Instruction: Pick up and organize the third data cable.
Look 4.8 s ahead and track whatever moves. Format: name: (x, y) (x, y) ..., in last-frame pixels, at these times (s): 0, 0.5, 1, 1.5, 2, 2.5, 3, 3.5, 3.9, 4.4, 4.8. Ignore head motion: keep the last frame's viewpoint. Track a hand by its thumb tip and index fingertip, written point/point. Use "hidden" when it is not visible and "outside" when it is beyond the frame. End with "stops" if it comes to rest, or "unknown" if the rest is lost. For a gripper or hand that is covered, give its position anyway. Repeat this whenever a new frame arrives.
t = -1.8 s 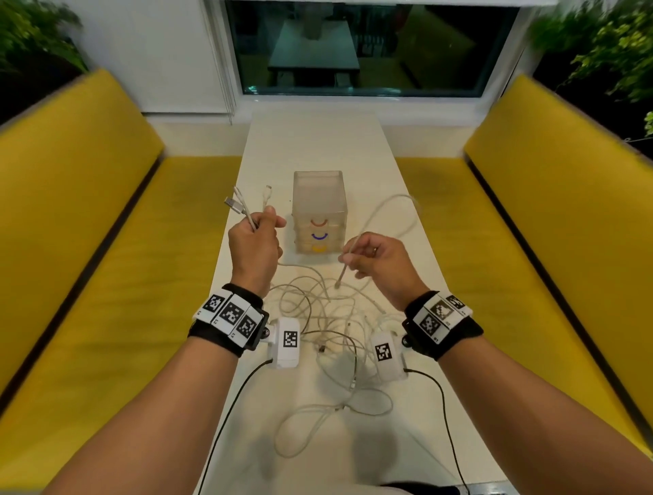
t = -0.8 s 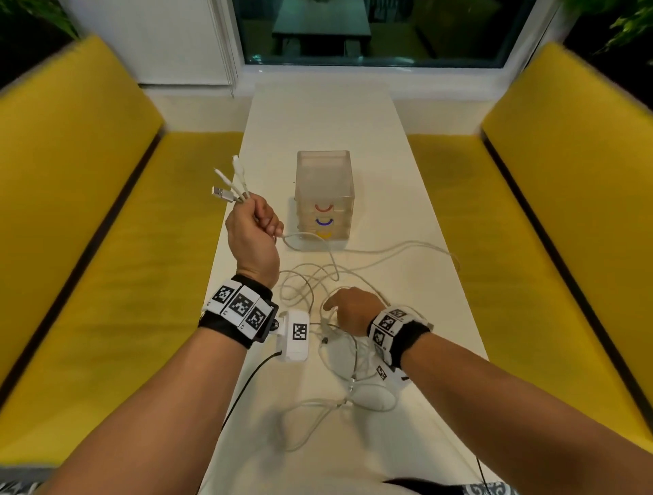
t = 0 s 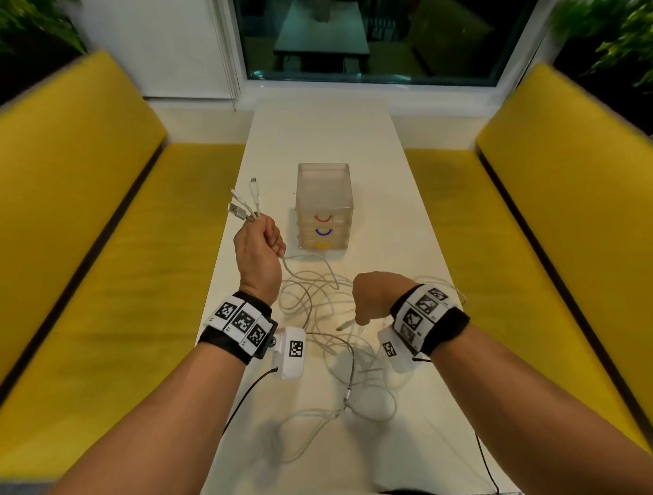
bunch of white data cables: (318, 296) (328, 300) (325, 304) (308, 302) (328, 306) (310, 305) (307, 303) (332, 312) (335, 316) (304, 304) (307, 302)
left hand: (265, 227)/(266, 240) (306, 232)/(323, 236) (280, 217)/(296, 238) (216, 182)/(237, 203) (327, 218)/(323, 243) (270, 188)/(273, 210) (237, 184)/(243, 204) (338, 235)/(328, 253) (347, 251)/(341, 257) (250, 210)/(252, 225) (233, 205)/(232, 227)
right hand: (363, 317)/(365, 307) (324, 243)/(327, 245) (323, 267)/(326, 265) (348, 286)/(349, 307) (331, 254)/(328, 269) (334, 281)/(334, 297) (353, 308)/(351, 315) (322, 279)/(332, 285) (324, 282)/(325, 295) (344, 304)/(345, 320) (385, 260)/(374, 261)

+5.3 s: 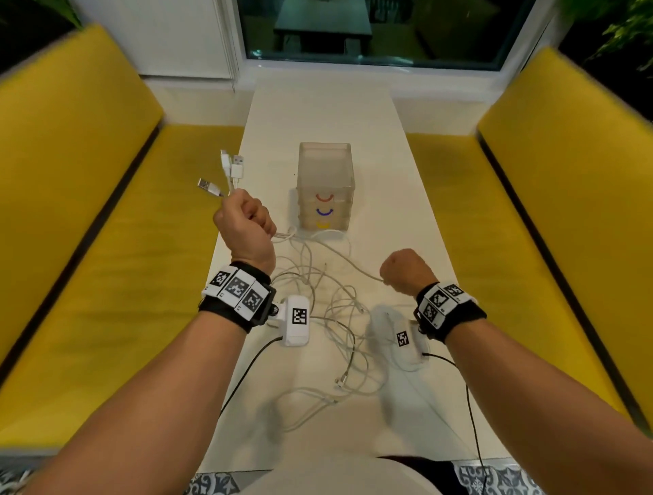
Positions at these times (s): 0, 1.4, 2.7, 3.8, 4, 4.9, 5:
bunch of white data cables: (311, 286) (337, 293) (287, 213) (334, 276) (325, 269) (319, 267) (318, 263)
left hand: (245, 197)/(239, 219) (331, 221)/(341, 234) (104, 26)/(149, 62) (324, 178)/(331, 197) (305, 163)/(314, 179) (263, 171)/(277, 189) (261, 168)/(275, 190)
right hand: (387, 271)/(385, 276) (336, 233)/(341, 226) (356, 291)/(354, 297) (344, 238)/(342, 257) (340, 260)/(339, 274) (362, 247)/(352, 258) (376, 231)/(365, 244)

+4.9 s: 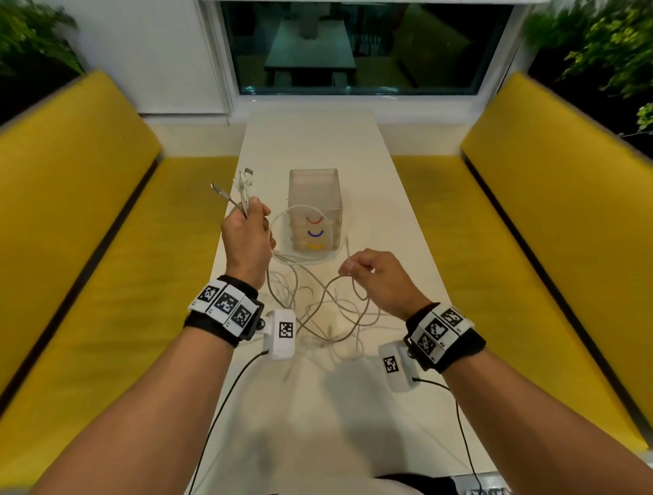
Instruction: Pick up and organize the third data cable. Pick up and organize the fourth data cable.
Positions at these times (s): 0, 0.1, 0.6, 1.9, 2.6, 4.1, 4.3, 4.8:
bunch of white data cables: (308, 286) (307, 281) (325, 297) (300, 267) (314, 278) (303, 286) (305, 288) (307, 289)
left hand: (253, 199)/(266, 214) (250, 197)/(264, 216) (336, 235)/(332, 252) (295, 182)/(303, 187) (302, 208)/(310, 206) (244, 212)/(246, 220) (244, 211)/(245, 219) (257, 211)/(256, 220)
right hand: (348, 265)/(340, 275) (360, 249)/(350, 261) (323, 250)/(318, 266) (334, 265)/(329, 268) (346, 250)/(348, 241) (391, 309)/(395, 320) (386, 323)/(386, 330) (399, 266)/(404, 275)

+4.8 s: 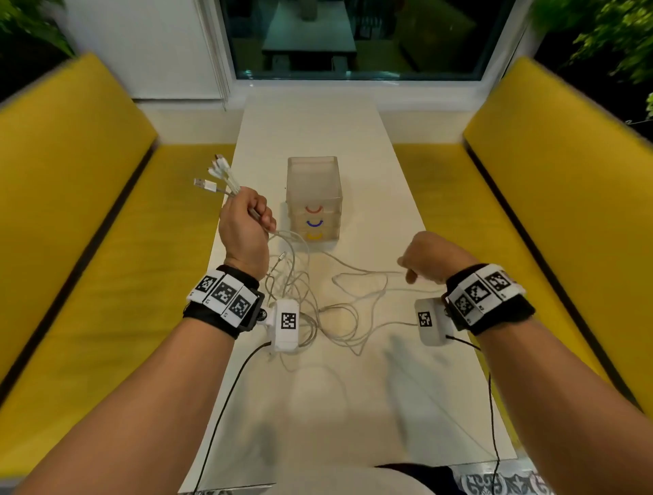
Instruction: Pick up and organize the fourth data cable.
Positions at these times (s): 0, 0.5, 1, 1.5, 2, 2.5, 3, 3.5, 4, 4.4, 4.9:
bunch of white data cables: (306, 281) (319, 290) (324, 283) (328, 295) (280, 232) (297, 247) (320, 272) (330, 269) (298, 221) (313, 248) (333, 272)
left hand: (254, 200)/(253, 209) (286, 232)/(286, 239) (301, 206)/(327, 226) (311, 220)/(330, 230) (191, 119)/(212, 137) (224, 142)/(233, 169) (275, 181)/(275, 196) (296, 176)/(298, 198) (178, 107)/(188, 126) (201, 126)/(211, 143) (291, 163)/(291, 182)
right hand: (400, 258)/(405, 267) (354, 238)/(345, 233) (338, 234)/(330, 229) (320, 241)/(337, 232) (364, 276)/(376, 282) (439, 188)/(422, 197) (423, 237)/(408, 203) (303, 256)/(301, 240) (344, 301)/(353, 300) (349, 321)/(357, 292) (374, 262)/(365, 231)

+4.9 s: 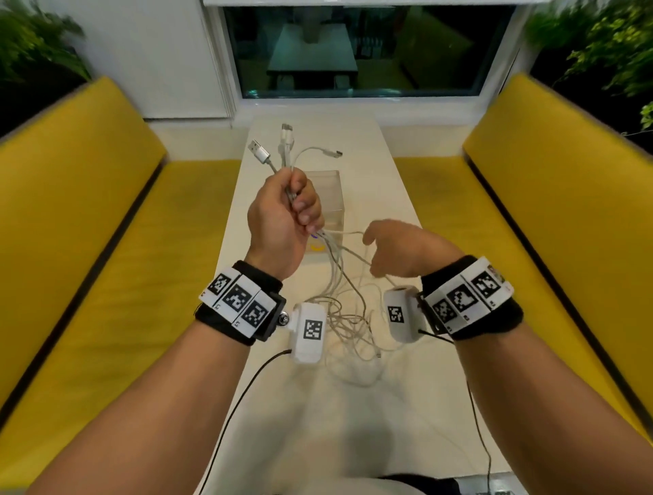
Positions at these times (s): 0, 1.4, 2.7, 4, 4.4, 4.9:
bunch of white data cables: (335, 281) (323, 311) (329, 319) (348, 310) (348, 307) (342, 287)
left hand: (294, 178)/(293, 195) (291, 235)/(298, 247) (273, 260)/(277, 267) (350, 284)/(346, 313) (351, 298)/(339, 320) (313, 279)/(309, 292)
right hand: (374, 271)/(366, 241) (342, 235)/(343, 226) (356, 321)/(368, 338) (343, 301)/(353, 312) (346, 298)/(354, 313) (369, 297)/(392, 301)

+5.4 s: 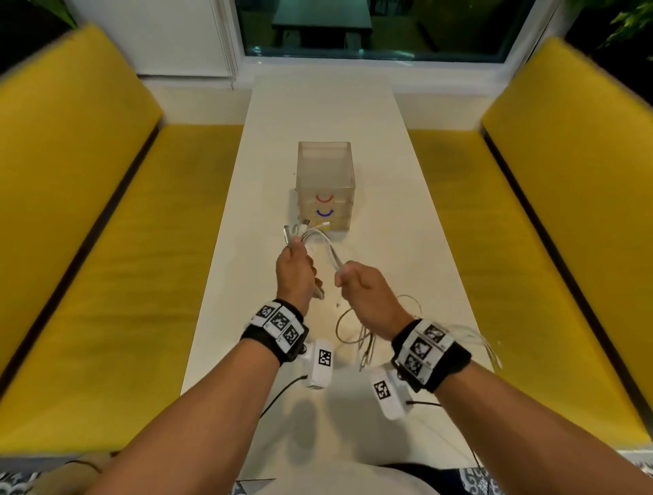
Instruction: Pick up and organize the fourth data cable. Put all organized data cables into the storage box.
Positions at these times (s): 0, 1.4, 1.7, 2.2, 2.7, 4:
bunch of white data cables: (333, 257) (327, 298) (336, 301) (349, 286) (331, 265) (334, 262)
left hand: (293, 237)/(307, 257) (295, 225)/(288, 245) (345, 253)/(320, 272) (358, 287)/(352, 299) (310, 254)/(304, 265) (313, 239)/(307, 260)
right hand: (348, 270)/(340, 287) (360, 313)/(361, 324) (362, 299)/(357, 310) (352, 282)/(364, 294) (394, 306)/(382, 304) (355, 276)/(369, 295)

